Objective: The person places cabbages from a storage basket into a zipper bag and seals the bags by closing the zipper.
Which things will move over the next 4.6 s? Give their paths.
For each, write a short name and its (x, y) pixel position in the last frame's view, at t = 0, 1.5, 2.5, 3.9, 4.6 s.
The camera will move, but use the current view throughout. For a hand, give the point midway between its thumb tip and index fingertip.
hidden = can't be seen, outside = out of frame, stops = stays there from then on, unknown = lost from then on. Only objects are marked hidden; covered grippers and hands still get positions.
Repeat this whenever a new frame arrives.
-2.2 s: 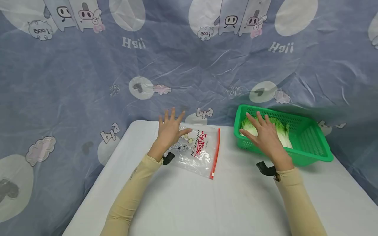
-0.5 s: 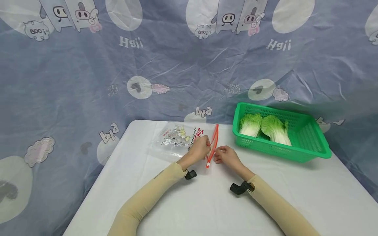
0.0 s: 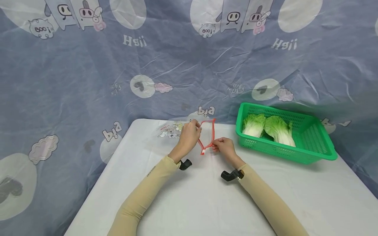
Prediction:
clear zipper bag with red seal: (183, 134) (181, 142) (180, 142) (182, 140) (183, 143)
napa cabbage: (255, 125) (255, 125) (255, 123) (226, 129) (217, 147)
left hand: (204, 127) (210, 141) (210, 143) (212, 135) (213, 135)
right hand: (217, 142) (259, 125) (260, 127) (233, 133) (220, 152)

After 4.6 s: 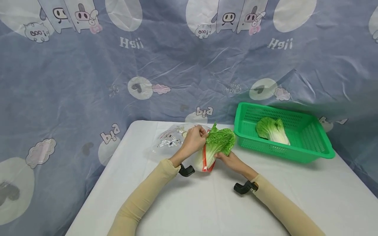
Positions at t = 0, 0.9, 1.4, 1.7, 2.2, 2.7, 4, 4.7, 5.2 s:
clear zipper bag with red seal: (180, 144) (178, 147) (181, 146) (181, 146) (183, 147) (189, 143) (186, 151) (185, 150) (191, 149)
napa cabbage: (215, 147) (208, 153) (212, 150) (208, 151) (209, 153) (211, 152) (199, 160) (198, 156) (200, 155)
left hand: (211, 136) (211, 133) (215, 134) (211, 130) (219, 135) (221, 137) (218, 135) (217, 132) (216, 135)
right hand: (218, 152) (211, 153) (216, 148) (211, 146) (214, 151) (214, 146) (211, 154) (219, 148) (226, 138)

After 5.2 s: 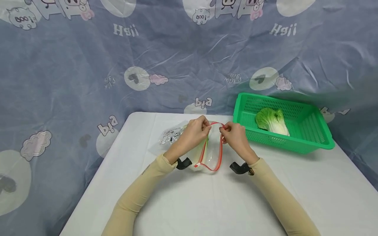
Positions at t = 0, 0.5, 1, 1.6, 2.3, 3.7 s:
clear zipper bag with red seal: (189, 142) (202, 137) (207, 128) (212, 118) (212, 117) (196, 129)
napa cabbage: (198, 148) (206, 139) (209, 128) (211, 125) (211, 126) (187, 133)
right hand: (225, 130) (238, 122) (244, 116) (248, 102) (248, 93) (219, 113)

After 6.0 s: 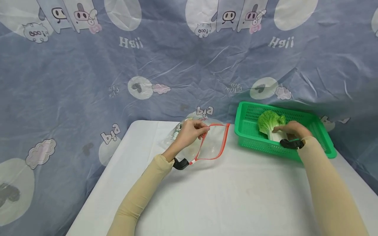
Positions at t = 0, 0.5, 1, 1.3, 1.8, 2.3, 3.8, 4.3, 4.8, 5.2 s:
napa cabbage: (273, 126) (275, 118) (278, 110) (273, 110) (242, 125) (218, 139) (212, 145) (210, 144) stops
left hand: (213, 130) (213, 129) (213, 129) (213, 129) (213, 128) (212, 127) (220, 135) (213, 127) (213, 127) (210, 124)
right hand: (284, 132) (282, 127) (288, 115) (282, 113) (244, 129) (221, 143) (212, 146) (219, 144) (229, 134) (229, 127)

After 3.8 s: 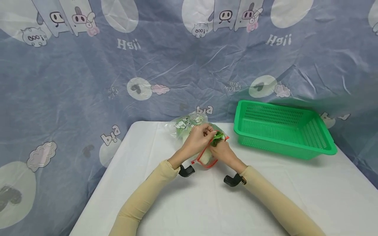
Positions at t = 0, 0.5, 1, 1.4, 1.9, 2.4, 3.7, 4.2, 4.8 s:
clear zipper bag with red seal: (197, 138) (196, 139) (196, 139) (201, 140) (204, 133) (208, 130) (210, 128) (209, 132) (210, 135)
napa cabbage: (186, 129) (182, 133) (182, 134) (187, 131) (194, 127) (198, 128) (203, 140) (201, 145) (201, 148)
napa cabbage: (211, 144) (208, 143) (208, 142) (208, 141) (212, 136) (215, 134) (210, 121) (211, 126) (212, 130)
left hand: (218, 134) (211, 126) (212, 126) (209, 123) (203, 144) (203, 152) (187, 111) (187, 110) (188, 116)
right hand: (211, 145) (218, 143) (228, 132) (228, 126) (230, 116) (237, 113) (246, 110) (246, 109) (247, 113)

